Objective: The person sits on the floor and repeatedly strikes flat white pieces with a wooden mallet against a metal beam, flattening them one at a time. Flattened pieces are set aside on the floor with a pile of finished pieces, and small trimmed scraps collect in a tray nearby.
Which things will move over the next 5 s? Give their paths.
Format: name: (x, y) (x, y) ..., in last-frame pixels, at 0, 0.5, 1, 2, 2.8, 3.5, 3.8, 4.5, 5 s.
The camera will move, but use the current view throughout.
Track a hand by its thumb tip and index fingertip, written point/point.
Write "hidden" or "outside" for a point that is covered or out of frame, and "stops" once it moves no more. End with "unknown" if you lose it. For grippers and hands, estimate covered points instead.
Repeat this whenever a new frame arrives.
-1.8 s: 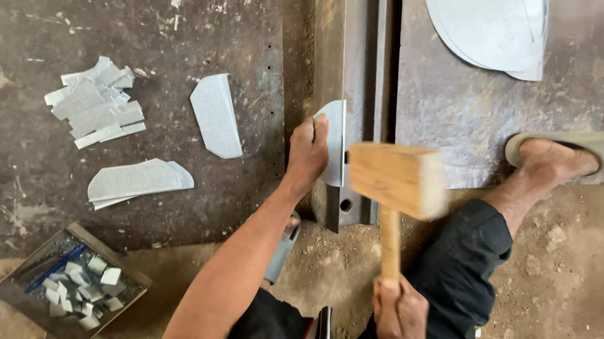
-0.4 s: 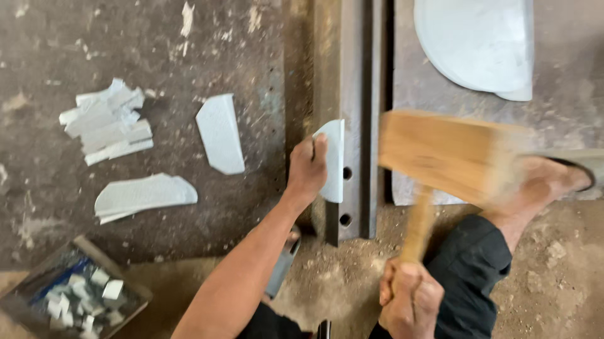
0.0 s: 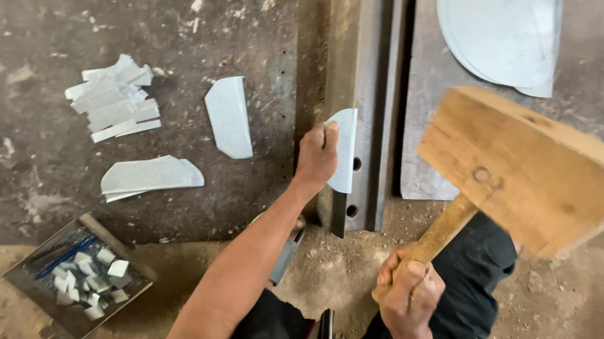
wooden mallet: (505, 179) (388, 124) (393, 176) (389, 173) (390, 174) (386, 170) (393, 156) (541, 174) (410, 163)
half-oval sheet metal piece: (343, 151) (341, 150) (321, 164) (228, 114) (222, 116) stops
half-oval sheet metal piece: (148, 175) (148, 175) (148, 175) (148, 175) (221, 117) (339, 154) stops
left hand: (334, 123)/(330, 139) (334, 123)/(332, 139) (300, 176)/(312, 143) (239, 128)/(198, 96) (202, 108)/(199, 98) (329, 123)/(331, 144) (331, 124)/(330, 144) (330, 125)/(329, 141) (331, 124)/(332, 140)
right hand: (413, 248)/(391, 258) (401, 218)/(391, 229) (386, 253)/(379, 263) (382, 244)/(374, 266) (378, 244)/(371, 268) (377, 248)/(371, 272) (384, 242)/(372, 253) (417, 250)/(400, 256) (396, 267)/(393, 272)

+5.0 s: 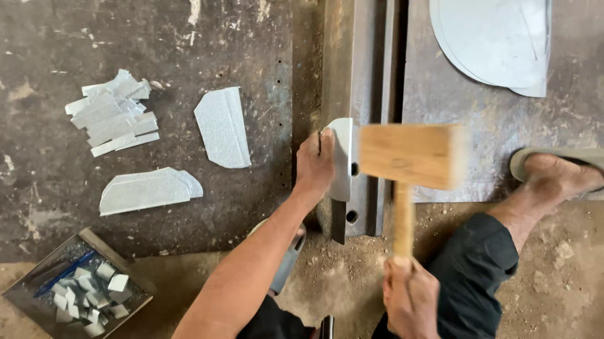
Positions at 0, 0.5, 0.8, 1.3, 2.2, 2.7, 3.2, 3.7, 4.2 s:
wooden mallet: (409, 167) (528, 262) (509, 258) (407, 185) (448, 156) (410, 143) (530, 164) (520, 220) (474, 198)
left hand: (328, 130)/(330, 146) (329, 131)/(329, 148) (329, 129)/(330, 143) (329, 132)/(329, 141) (330, 129)/(329, 143) (334, 132)/(329, 138) (342, 129)/(343, 115) stops
right hand: (398, 272)/(396, 277) (417, 294)/(400, 292) (404, 303)/(389, 305) (394, 283)/(382, 287) (404, 245)/(387, 255) (399, 234)/(388, 255) (451, 263)/(426, 262) (416, 280)/(402, 283) (431, 271)/(406, 281)

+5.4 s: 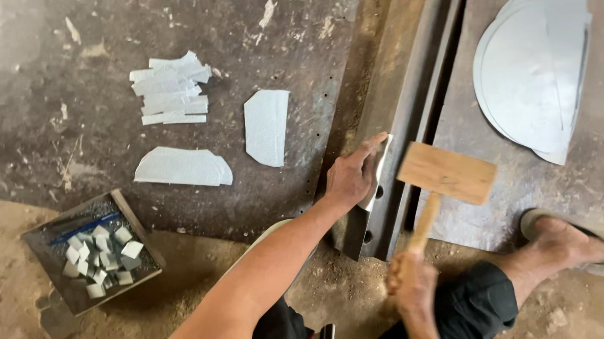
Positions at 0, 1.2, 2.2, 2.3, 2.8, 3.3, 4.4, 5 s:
wooden mallet: (444, 182) (479, 192) (422, 231) (469, 256) (369, 225) (384, 220) (424, 190) (396, 218)
half-oval sheet metal piece: (377, 172) (375, 173) (370, 166) (363, 167) (367, 166) (343, 175) (349, 174) (350, 173)
left hand: (376, 156)/(384, 135) (372, 156)/(378, 134) (365, 147)/(375, 128) (358, 148)/(367, 129) (358, 182)/(367, 188) (343, 148)/(344, 161) (349, 146)/(343, 164) (355, 146)/(347, 156)
right hand: (435, 257)/(416, 263) (421, 250)/(404, 259) (392, 297)/(374, 317) (398, 303)/(377, 317) (359, 294)/(345, 323) (362, 294)/(358, 311) (393, 277)/(380, 292) (376, 299)/(367, 319)

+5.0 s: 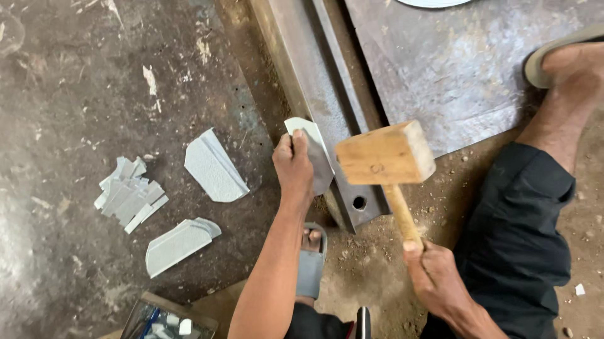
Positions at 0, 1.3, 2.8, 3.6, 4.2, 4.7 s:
wooden mallet: (385, 163) (339, 105) (546, 194) (367, 149) (419, 124) (413, 100)
half-oval sheet metal piece: (313, 155) (323, 155) (324, 148) (322, 150) (325, 150) (328, 150)
left hand: (299, 130)/(301, 142) (303, 126)/(313, 137) (305, 128)/(313, 142) (303, 130)/(315, 136) (308, 129)/(315, 146) (308, 131)/(315, 143)
right hand: (408, 250)/(414, 271) (384, 202)/(388, 222) (457, 275)/(446, 271) (410, 239)/(412, 248) (404, 226)/(405, 236) (409, 216)/(408, 229)

